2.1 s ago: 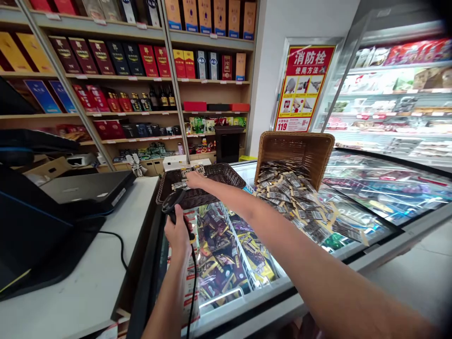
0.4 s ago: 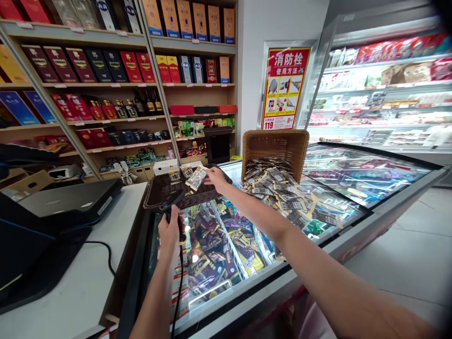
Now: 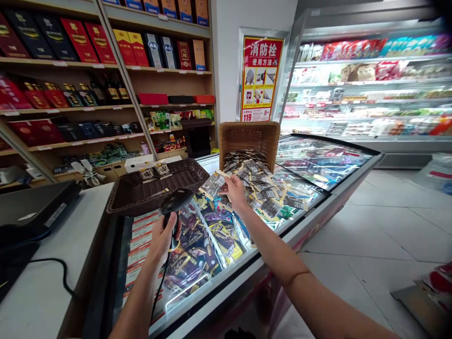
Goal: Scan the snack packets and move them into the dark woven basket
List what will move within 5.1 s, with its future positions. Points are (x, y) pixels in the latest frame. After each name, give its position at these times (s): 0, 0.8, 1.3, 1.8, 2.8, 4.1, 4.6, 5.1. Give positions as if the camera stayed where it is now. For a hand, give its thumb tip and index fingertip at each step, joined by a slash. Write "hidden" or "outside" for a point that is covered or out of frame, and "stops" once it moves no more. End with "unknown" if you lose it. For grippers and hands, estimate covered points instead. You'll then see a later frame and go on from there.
black barcode scanner: (175, 204) (188, 207) (189, 207) (191, 207) (193, 207) (95, 218) (98, 223) (117, 214)
clear snack packet with tan edges: (158, 195) (158, 195) (158, 195) (158, 195) (158, 195) (158, 195) (153, 199) (166, 176)
left hand: (178, 211)/(176, 223) (189, 216)/(187, 231) (191, 216)/(188, 230) (191, 217)/(188, 231) (192, 217)/(189, 233) (102, 215)/(115, 224) (104, 221)/(120, 227) (124, 212)/(134, 219)
right hand: (223, 176)/(227, 183) (229, 176)/(233, 185) (229, 176)/(233, 185) (229, 176)/(232, 185) (231, 175)/(234, 184) (211, 183)/(210, 178) (133, 196)/(149, 189) (169, 172)/(177, 170)

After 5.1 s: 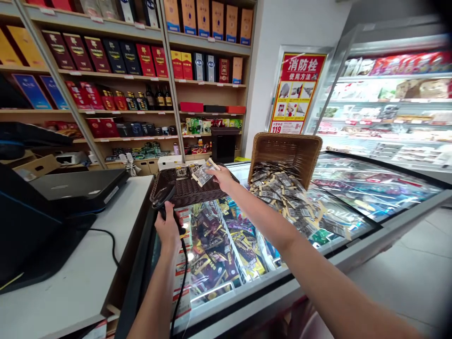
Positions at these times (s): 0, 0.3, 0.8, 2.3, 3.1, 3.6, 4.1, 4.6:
black barcode scanner: (163, 200) (180, 197) (201, 196) (227, 210) (227, 210) (212, 199) (207, 198) (190, 202)
clear snack packet with tan edges: (203, 173) (234, 196) (243, 196) (248, 194) (248, 195) (255, 191) (280, 181) hidden
left hand: (170, 199)/(174, 207) (187, 198)/(186, 207) (207, 199)/(201, 208) (228, 220)/(217, 232) (228, 220)/(218, 233) (219, 209)/(211, 220) (216, 207)/(207, 216) (201, 203)/(196, 217)
right hand: (207, 170)/(212, 169) (237, 188)/(242, 191) (244, 186)/(249, 193) (252, 184)/(258, 192) (252, 185)/(258, 193) (254, 182)/(260, 182) (277, 180)/(285, 177) (218, 175)/(219, 172)

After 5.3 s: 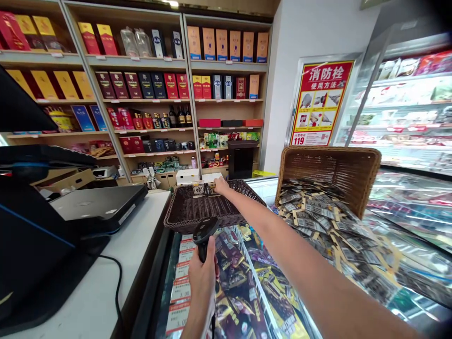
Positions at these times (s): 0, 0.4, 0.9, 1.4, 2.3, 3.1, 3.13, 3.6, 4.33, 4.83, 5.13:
black barcode scanner: (204, 234) (211, 231) (227, 230) (245, 232) (257, 240) (268, 249) (268, 247) (230, 232) (222, 234) (209, 237) (209, 236)
clear snack packet with tan edges: (210, 188) (243, 191) (285, 213) (283, 221) (285, 221) (287, 220) (287, 220) (308, 207) hidden hidden hidden
left hand: (215, 236)/(212, 257) (223, 233)/(217, 251) (240, 238)/(230, 248) (255, 245)/(240, 255) (270, 257)/(251, 264) (277, 266)/(259, 278) (276, 265)/(257, 278) (244, 241)/(232, 247) (234, 238)/(228, 254) (218, 243)/(220, 254) unknown
right hand: (215, 193)/(214, 185) (238, 198)/(246, 191) (292, 211)/(301, 204) (291, 212)/(292, 212) (295, 212)/(297, 212) (296, 212)/(297, 211) (296, 212)/(297, 211) (314, 199)/(318, 195) (264, 188)/(267, 181) (201, 193)/(197, 183) (201, 195)/(198, 189)

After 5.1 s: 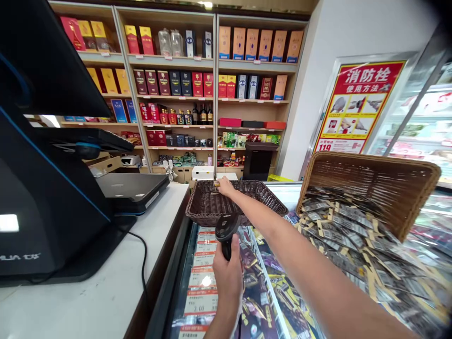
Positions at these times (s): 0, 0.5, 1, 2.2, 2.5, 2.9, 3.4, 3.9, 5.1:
black barcode scanner: (234, 232) (251, 235) (312, 240) (354, 261) (344, 258) (344, 259) (351, 259) (338, 261) hidden
clear snack packet with tan edges: (217, 185) (258, 190) (299, 220) (314, 222) (313, 221) (313, 222) (316, 223) hidden hidden
right hand: (218, 190)/(215, 183) (262, 192)/(259, 191) (308, 218)/(312, 211) (331, 214)/(332, 218) (330, 214)/(332, 217) (329, 215)/(333, 216) (332, 214)/(333, 216) (339, 231)/(332, 223) (322, 228)/(318, 223)

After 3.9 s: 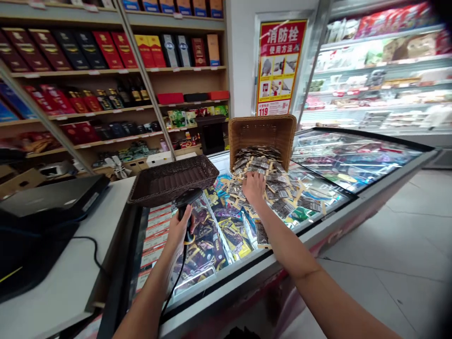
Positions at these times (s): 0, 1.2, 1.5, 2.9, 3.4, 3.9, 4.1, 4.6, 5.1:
black barcode scanner: (186, 201) hidden hidden hidden hidden (50, 269) stops
dark woven basket: (174, 181) (174, 181) (174, 181) (157, 114) (419, 115) (347, 167) (337, 169) stops
pile of snack packets: (264, 180) (264, 180) (264, 180) (264, 180) (264, 180) (264, 180) (264, 180) (258, 180) (254, 183)
right hand: (247, 180)/(245, 176) (236, 182)/(236, 179) (235, 184)/(235, 182) (270, 166)/(265, 159) (401, 152)/(411, 143) (330, 181)/(328, 179) (306, 187)/(316, 176) (270, 201)/(288, 188) (288, 162)/(290, 165)

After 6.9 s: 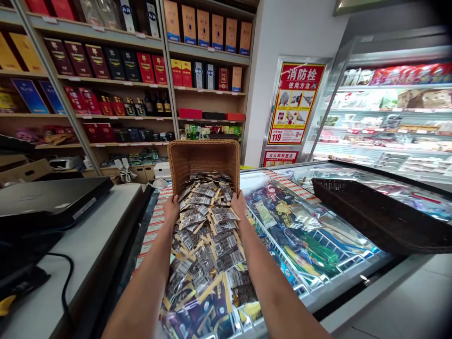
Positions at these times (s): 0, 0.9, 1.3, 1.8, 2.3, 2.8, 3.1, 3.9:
light brown wicker basket: (205, 169) (172, 166) (173, 166) (176, 167) stops
pile of snack packets: (205, 235) (179, 216) (180, 224) (176, 231) (189, 223) (183, 216) (178, 229) (178, 229)
left hand: (182, 198)/(177, 196) (146, 196)/(148, 197) (142, 193)/(141, 195) (140, 196)/(139, 196) (186, 235)/(172, 208) (187, 257)/(169, 231) (119, 258)/(98, 244) unknown
right hand: (236, 193)/(236, 192) (207, 188)/(207, 186) unknown

